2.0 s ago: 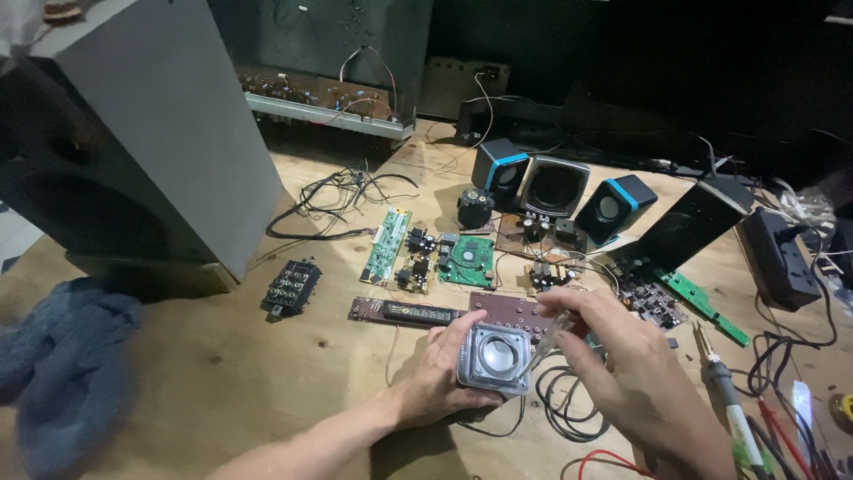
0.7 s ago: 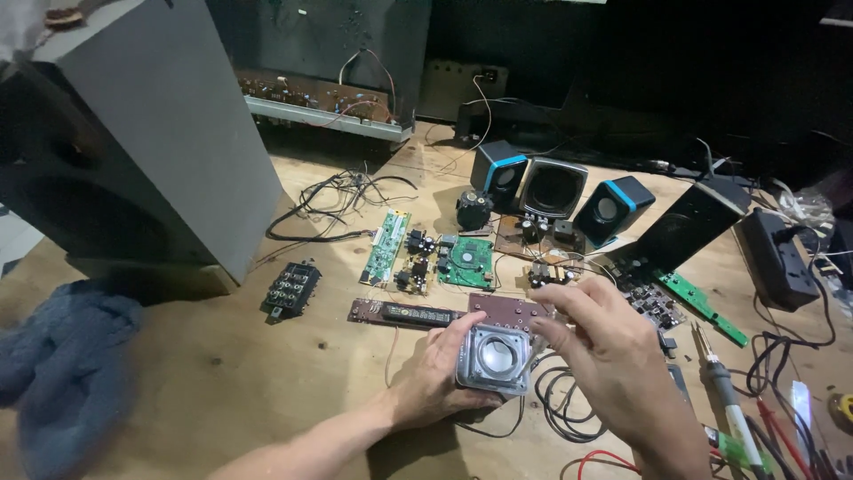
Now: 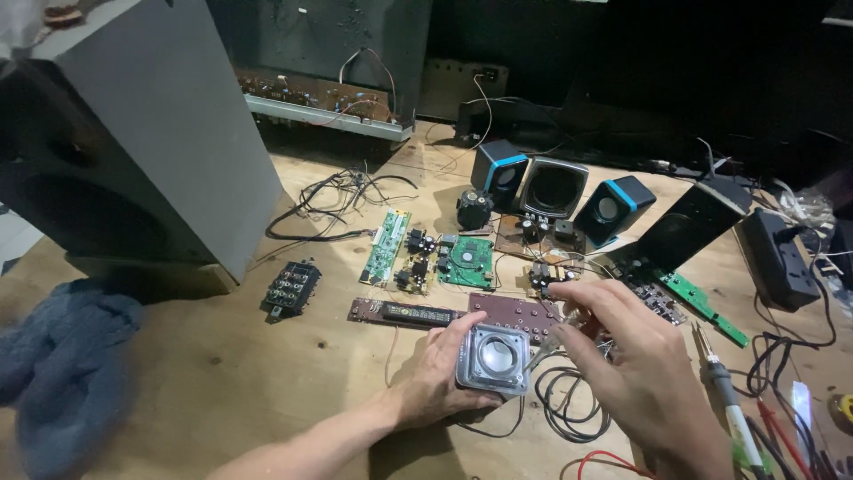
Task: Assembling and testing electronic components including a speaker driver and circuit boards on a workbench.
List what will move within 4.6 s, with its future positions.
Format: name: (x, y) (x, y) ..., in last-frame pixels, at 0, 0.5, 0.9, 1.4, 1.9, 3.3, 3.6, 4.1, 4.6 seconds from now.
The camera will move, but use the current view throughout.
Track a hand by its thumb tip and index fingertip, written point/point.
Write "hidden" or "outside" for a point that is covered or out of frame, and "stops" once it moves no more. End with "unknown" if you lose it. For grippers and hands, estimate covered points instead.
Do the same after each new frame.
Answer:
right hand: (557, 331)/(551, 290) (558, 333)/(547, 291) (557, 334)/(545, 296) (552, 340)/(542, 295) (542, 331)/(528, 312) (560, 340)/(544, 308) (540, 330)/(526, 312) (539, 336)/(524, 316) (540, 342)/(528, 319)

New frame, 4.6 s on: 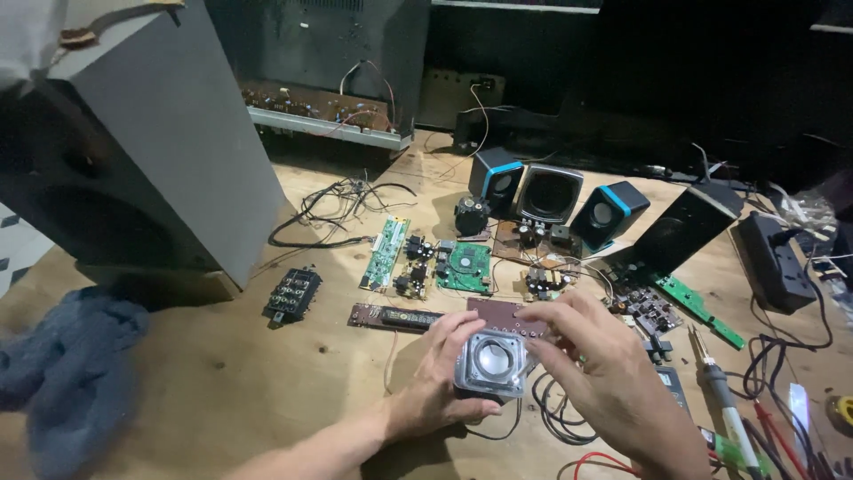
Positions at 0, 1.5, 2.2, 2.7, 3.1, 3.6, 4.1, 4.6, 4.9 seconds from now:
clear-handled screwdriver: (536, 360) (445, 351) (477, 336) (502, 350) (504, 345) (504, 342) (478, 358) (487, 346) (488, 345)
left hand: (498, 410)/(483, 325) (438, 408)/(428, 332) (381, 373)/(375, 380) (397, 360)/(391, 368) (440, 386)/(430, 365) (469, 406)/(453, 322) (479, 402)/(465, 331) (477, 400)/(476, 340) (476, 406)/(469, 332)
right hand: (531, 342)/(520, 320) (445, 354)/(438, 315) (487, 343)/(478, 295) (511, 343)/(509, 292) (514, 339)/(508, 292) (512, 335)/(509, 286) (480, 335)/(475, 347) (501, 317)/(487, 344) (490, 319)/(481, 310)

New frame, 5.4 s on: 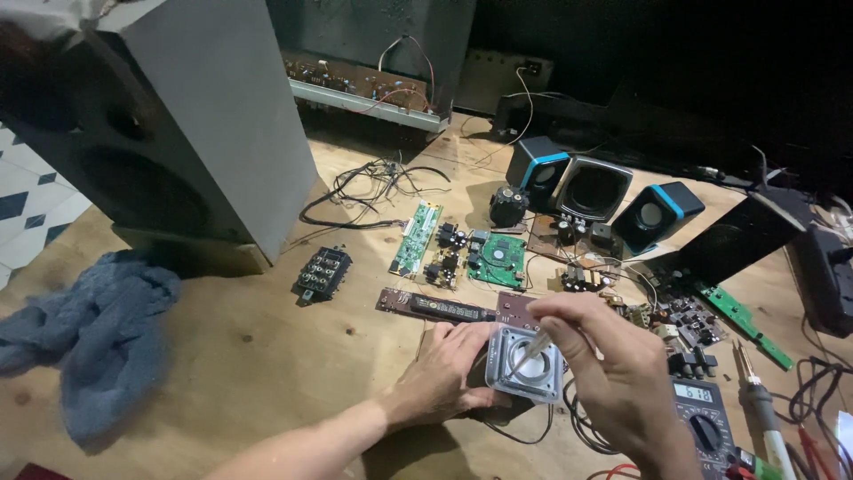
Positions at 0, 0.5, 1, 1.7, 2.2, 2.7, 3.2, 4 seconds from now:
right hand: (550, 326)/(533, 308) (543, 331)/(540, 283) (539, 330)/(539, 288) (544, 334)/(535, 290) (551, 327)/(536, 285) (540, 327)/(533, 287) (534, 329)/(529, 283) (561, 330)/(554, 288)

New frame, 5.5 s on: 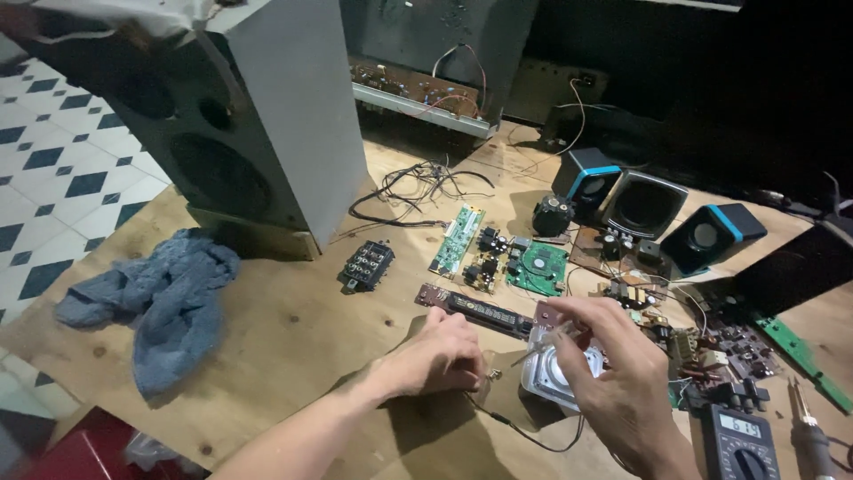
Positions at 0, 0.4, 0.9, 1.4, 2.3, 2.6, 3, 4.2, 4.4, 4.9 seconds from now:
clear-handled screwdriver: (546, 339) (595, 328) (659, 356) (659, 462) (641, 454) (646, 455) (647, 432) (621, 395) (620, 397) (645, 396)
clear plastic speaker cover: (557, 375) (557, 375) (570, 374) (565, 372) (450, 356) (437, 346) stops
small silver-cone speaker driver: (560, 369) (560, 369) (560, 369) (560, 369) (560, 369) (560, 369) (567, 373) (565, 376) (563, 375) (580, 371)
left hand: (483, 393)/(483, 379) (502, 379)/(503, 338) (550, 412)/(538, 332) (550, 355)/(547, 343) (454, 321)/(453, 301) (555, 413)/(554, 337) (567, 397)/(565, 344) (571, 387)/(568, 345) (567, 389)/(567, 343) (586, 381)/(587, 330)
right hand: (559, 337)/(550, 302) (610, 326)/(613, 284) (695, 313)/(667, 286) (608, 374)/(599, 354) (608, 375)/(597, 365) (600, 374)/(596, 365) (597, 390)/(595, 360) (583, 408)/(590, 360) (579, 408)/(589, 359) (599, 397)/(610, 350)

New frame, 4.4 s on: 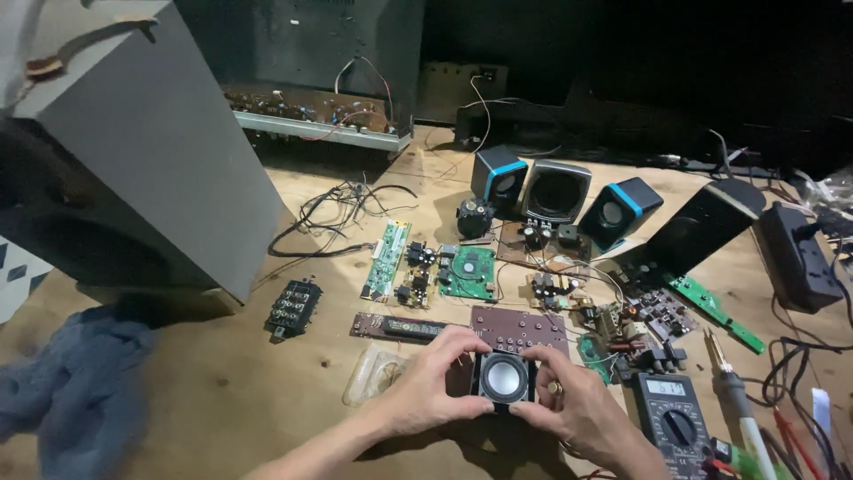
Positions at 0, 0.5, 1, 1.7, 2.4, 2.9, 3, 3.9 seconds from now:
clear-handled screwdriver: (553, 391) (572, 387) (561, 391) (560, 389) (548, 397) (578, 375) (590, 362) (541, 351)
left hand: (491, 405)/(491, 354) (505, 395)/(502, 342) (500, 400)/(495, 352) (501, 394)/(493, 350) (507, 366)/(495, 368) (495, 371)/(500, 364) (499, 374)/(503, 369) (498, 355)/(506, 357)
right hand: (518, 410)/(521, 359) (532, 397)/(536, 348) (523, 409)/(526, 358) (522, 399)/(526, 354) (509, 389)/(511, 384) (544, 373)/(541, 353) (564, 363)/(550, 351) (526, 357)/(518, 360)

